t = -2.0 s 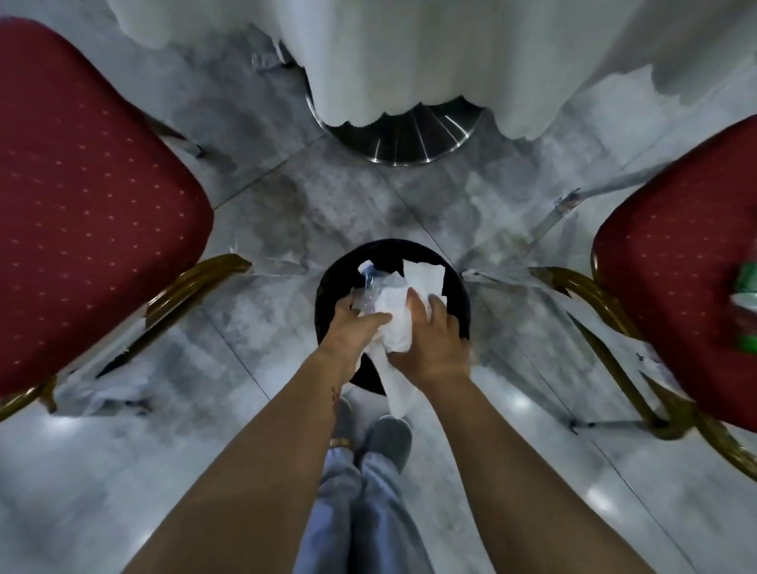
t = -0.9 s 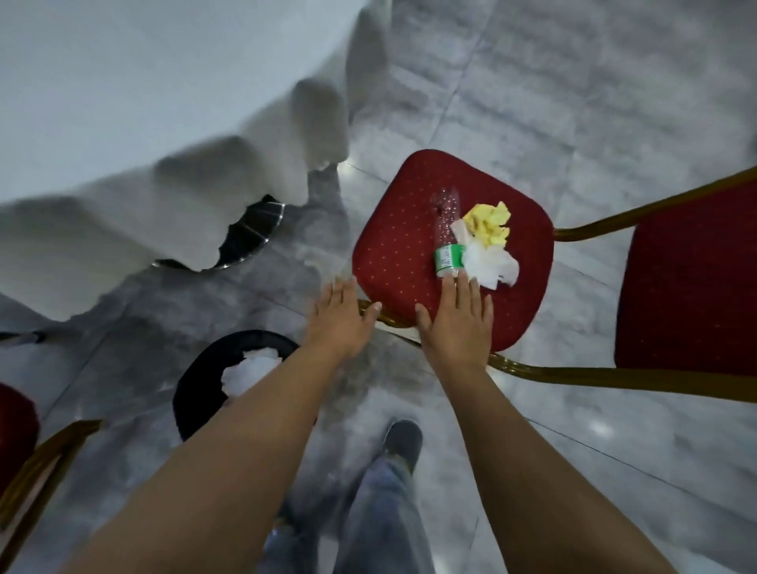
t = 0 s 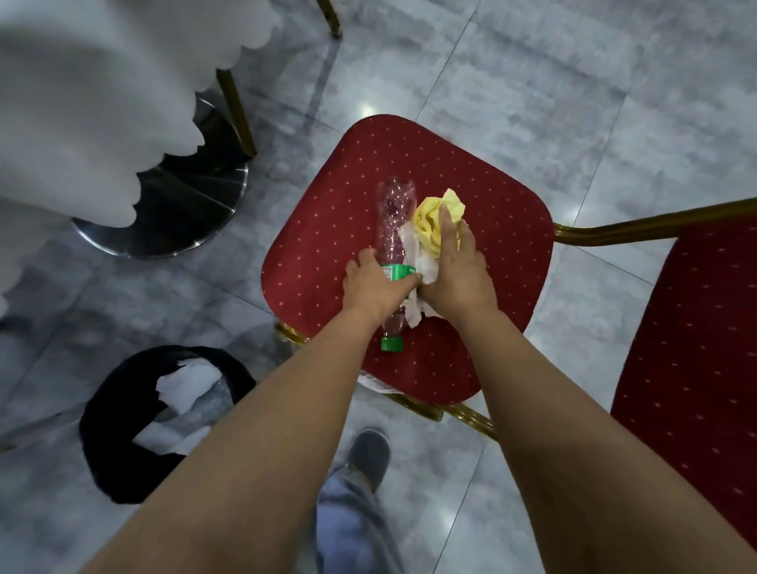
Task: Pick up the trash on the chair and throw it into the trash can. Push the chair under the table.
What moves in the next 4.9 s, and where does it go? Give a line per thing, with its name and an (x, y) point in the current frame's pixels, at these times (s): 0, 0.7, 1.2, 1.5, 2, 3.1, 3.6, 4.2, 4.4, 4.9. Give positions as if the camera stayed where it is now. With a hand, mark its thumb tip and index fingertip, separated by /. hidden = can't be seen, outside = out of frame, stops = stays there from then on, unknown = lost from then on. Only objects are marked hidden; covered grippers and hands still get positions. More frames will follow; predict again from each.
green-label bottle with yellow and white tissues: (414, 251) (405, 261) (384, 280) (292, 328) (158, 441) (170, 439) stops
left hand: (420, 274)/(373, 250) (411, 266)/(380, 255) (385, 283)/(365, 275) (265, 347)/(260, 334) (105, 444)/(139, 449) outside unknown
right hand: (421, 283)/(445, 208) (421, 278)/(436, 225) (406, 305)/(406, 254) (296, 364)/(293, 307) (147, 471)/(150, 420) outside/(3, 547) unknown

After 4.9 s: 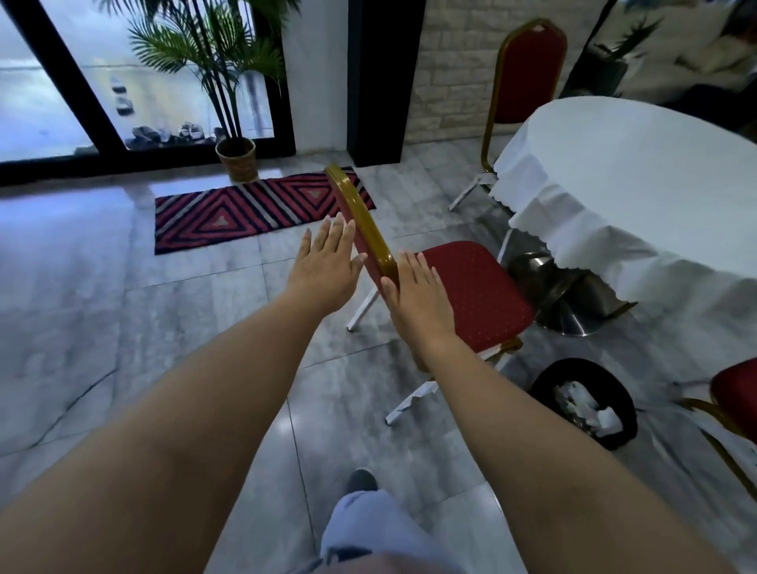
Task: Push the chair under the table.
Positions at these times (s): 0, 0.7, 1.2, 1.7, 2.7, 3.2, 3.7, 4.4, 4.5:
red chair with gold frame: (438, 293) (430, 283) (440, 298) (458, 288) (509, 277) (520, 279) (510, 274) stops
left hand: (360, 250)/(346, 217) (335, 180)/(343, 162) (345, 178)/(362, 159) (395, 166)/(408, 149) (509, 150)/(507, 136) (520, 148)/(518, 137) (542, 154)/(551, 139) (741, 331)/(749, 314) outside
right hand: (386, 275)/(403, 249) (345, 197)/(381, 184) (348, 195)/(392, 188) (397, 181)/(439, 176) (508, 162)/(554, 162) (522, 162)/(568, 160) (545, 181)/(581, 183) outside outside

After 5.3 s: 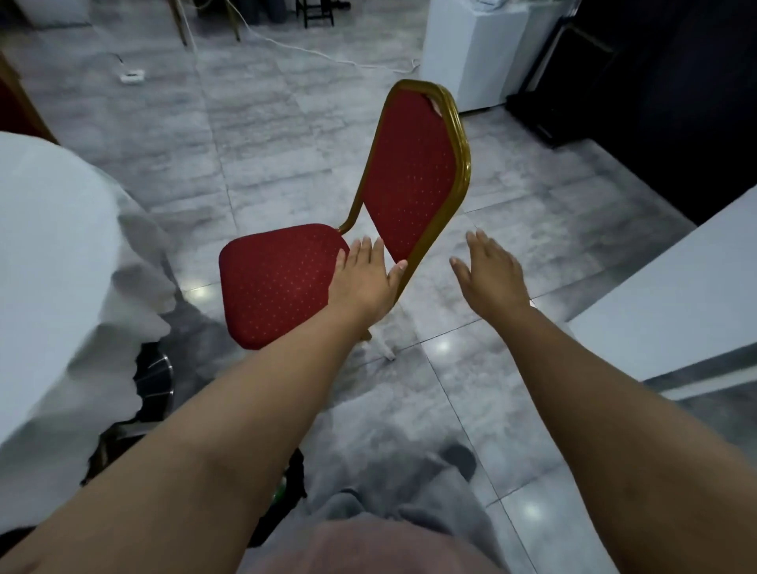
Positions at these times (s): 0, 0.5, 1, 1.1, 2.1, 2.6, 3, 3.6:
red chair with gold frame: (337, 260) (337, 260) (337, 260) (337, 260) (309, 255) (265, 253) (225, 269) (207, 281)
left hand: (400, 260)/(376, 239) (449, 178)/(417, 171) (466, 134)/(438, 118) (465, 129)/(436, 114) (442, 118)/(409, 118) (371, 122)/(334, 131) (300, 143)/(265, 153) (264, 141)/(229, 153)
right hand: (456, 256)/(472, 232) (466, 145)/(466, 122) (448, 107)/(443, 86) (442, 100)/(435, 82) (427, 91)/(402, 83) (359, 97)/(334, 93) (293, 109)/(269, 105) (259, 101)/(230, 105)

